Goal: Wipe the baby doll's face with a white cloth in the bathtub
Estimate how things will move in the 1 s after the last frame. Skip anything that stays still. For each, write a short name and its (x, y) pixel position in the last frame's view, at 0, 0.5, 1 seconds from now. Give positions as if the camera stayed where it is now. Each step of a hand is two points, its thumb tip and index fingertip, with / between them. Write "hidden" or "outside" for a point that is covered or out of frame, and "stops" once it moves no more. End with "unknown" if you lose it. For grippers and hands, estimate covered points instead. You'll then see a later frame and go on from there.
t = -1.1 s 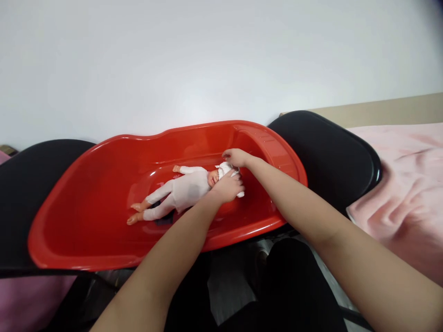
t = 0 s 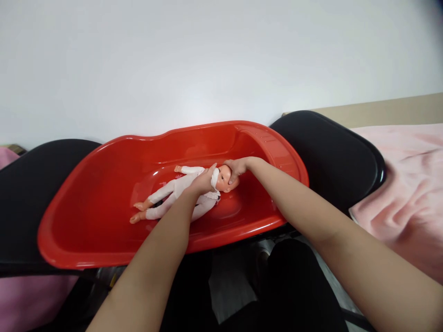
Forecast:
left hand: (219, 189)/(218, 166) (214, 182)/(215, 175) unknown

